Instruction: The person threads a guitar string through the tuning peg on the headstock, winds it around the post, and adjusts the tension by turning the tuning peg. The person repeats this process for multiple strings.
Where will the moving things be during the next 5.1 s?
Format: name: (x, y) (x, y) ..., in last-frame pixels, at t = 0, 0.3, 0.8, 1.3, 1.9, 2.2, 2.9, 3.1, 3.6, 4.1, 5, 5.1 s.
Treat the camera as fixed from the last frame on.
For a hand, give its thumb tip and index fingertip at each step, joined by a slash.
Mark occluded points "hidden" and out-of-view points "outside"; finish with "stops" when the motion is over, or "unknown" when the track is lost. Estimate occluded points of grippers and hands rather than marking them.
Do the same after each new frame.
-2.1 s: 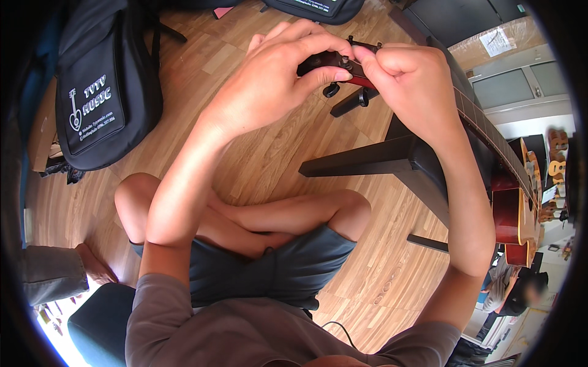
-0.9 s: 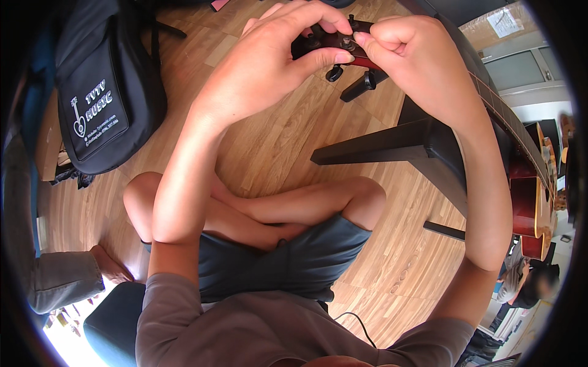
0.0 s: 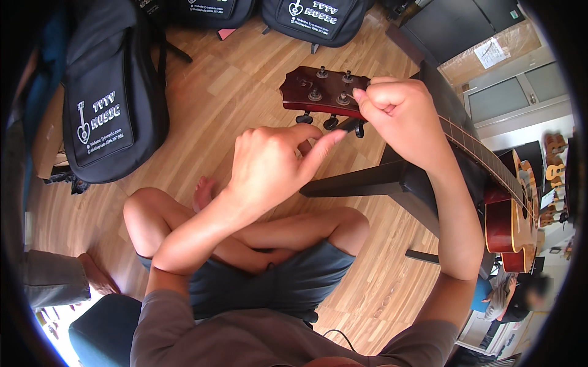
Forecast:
black tuning peg knob: (331, 123) (330, 124) (331, 127) (333, 125) (333, 121) (333, 125) (332, 125) (330, 124) (333, 129) (341, 130) (335, 135) (334, 134)
left hand: (331, 139)/(313, 141) (333, 128)/(312, 136) (332, 121)/(333, 141) (325, 136)/(322, 121) (320, 139)/(332, 122) (324, 131)/(325, 118) (322, 129)/(325, 118) (331, 121)/(324, 118) (316, 131)/(328, 120) (327, 132)/(335, 125) (317, 140)/(336, 131) (313, 139)/(331, 129)

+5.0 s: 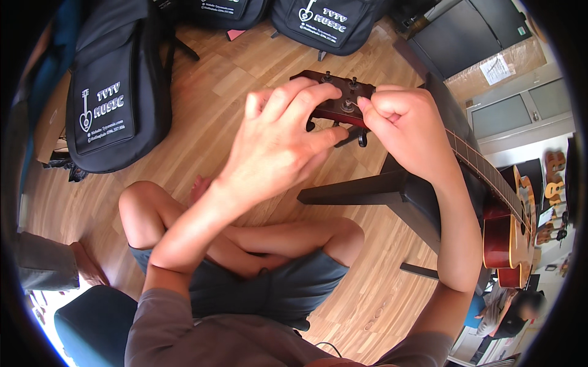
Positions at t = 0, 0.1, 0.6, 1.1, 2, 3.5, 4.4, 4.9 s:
left hand: (318, 145)/(339, 137) (315, 143)/(333, 134) (334, 134)/(330, 126) (324, 141)/(330, 132) (330, 138)/(327, 131) (323, 143)/(326, 135) (325, 141)/(326, 134) (313, 146)/(338, 140)

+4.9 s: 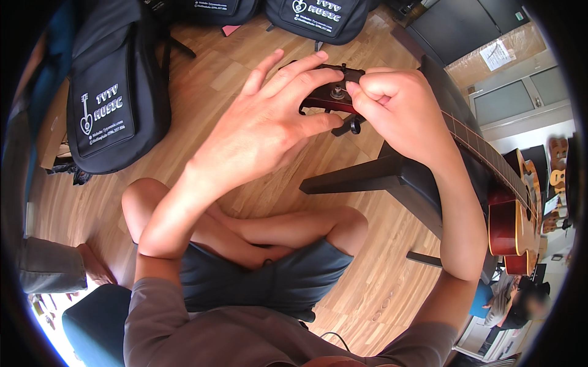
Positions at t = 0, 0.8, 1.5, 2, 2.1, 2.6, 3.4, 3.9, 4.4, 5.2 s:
thin metal guitar string: (473, 151) (474, 149) (475, 147) (476, 145) (476, 145) (474, 144) (477, 145) (477, 143) (487, 151) (480, 148)
left hand: (306, 132)/(330, 124) (312, 131)/(332, 123) (325, 124)/(332, 117) (321, 121)/(323, 109) (329, 116)/(324, 107) (309, 118)/(328, 110) (317, 122)/(329, 114) (331, 118)/(320, 107) (318, 123)/(337, 112) (306, 119)/(326, 110)
right hand: (354, 93)/(377, 105) (355, 91)/(377, 104) (355, 90)/(377, 104) (358, 84)/(380, 100) (358, 82)/(381, 98) (358, 87)/(375, 101) (354, 83)/(379, 100) (357, 80)/(378, 95) (360, 84)/(382, 98) (357, 85)/(375, 99)

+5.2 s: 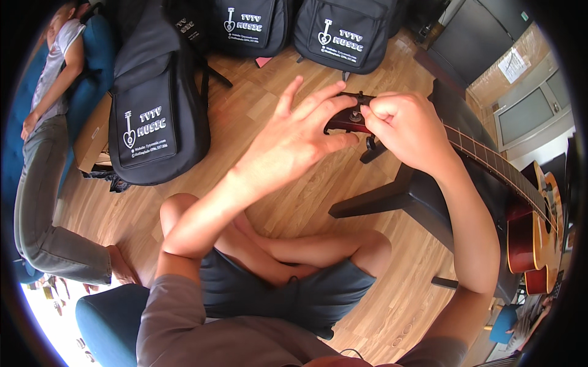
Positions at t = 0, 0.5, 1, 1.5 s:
thin metal guitar string: (483, 162) (486, 163) (493, 170) (492, 164)
left hand: (329, 147)/(345, 139) (345, 141)/(344, 133) (332, 150)/(340, 135) (342, 138)/(344, 121)
right hand: (370, 115)/(386, 127) (368, 114)/(382, 130) (363, 119)/(370, 127) (365, 112)/(387, 121)

